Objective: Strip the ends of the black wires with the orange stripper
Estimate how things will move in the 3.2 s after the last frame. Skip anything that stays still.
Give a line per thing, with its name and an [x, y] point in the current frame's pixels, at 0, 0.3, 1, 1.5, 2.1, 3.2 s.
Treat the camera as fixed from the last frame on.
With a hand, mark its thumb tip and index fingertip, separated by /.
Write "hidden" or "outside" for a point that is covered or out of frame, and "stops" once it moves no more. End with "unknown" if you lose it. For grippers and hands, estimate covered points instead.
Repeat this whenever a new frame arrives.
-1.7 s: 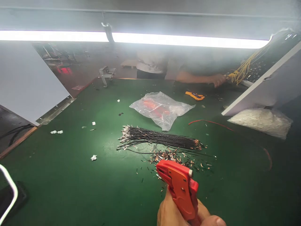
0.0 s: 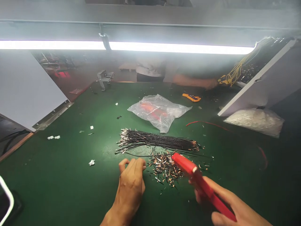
orange and red wire stripper: [200, 182] [194, 164] [205, 162] [199, 159] [175, 198] [180, 195]
single black wire: [146, 166] [148, 166] [154, 172] hidden hidden [179, 190]
left hand: [137, 167]/[146, 170] [143, 172]/[149, 173] [157, 187]/[166, 190] [151, 187]/[161, 185] [153, 183]/[159, 180] [169, 195]/[175, 196]
right hand: [211, 207]/[188, 180] [209, 197]/[183, 170] [208, 188]/[191, 170] [194, 180]/[186, 164] [184, 221]/[179, 186] [193, 183]/[190, 188]

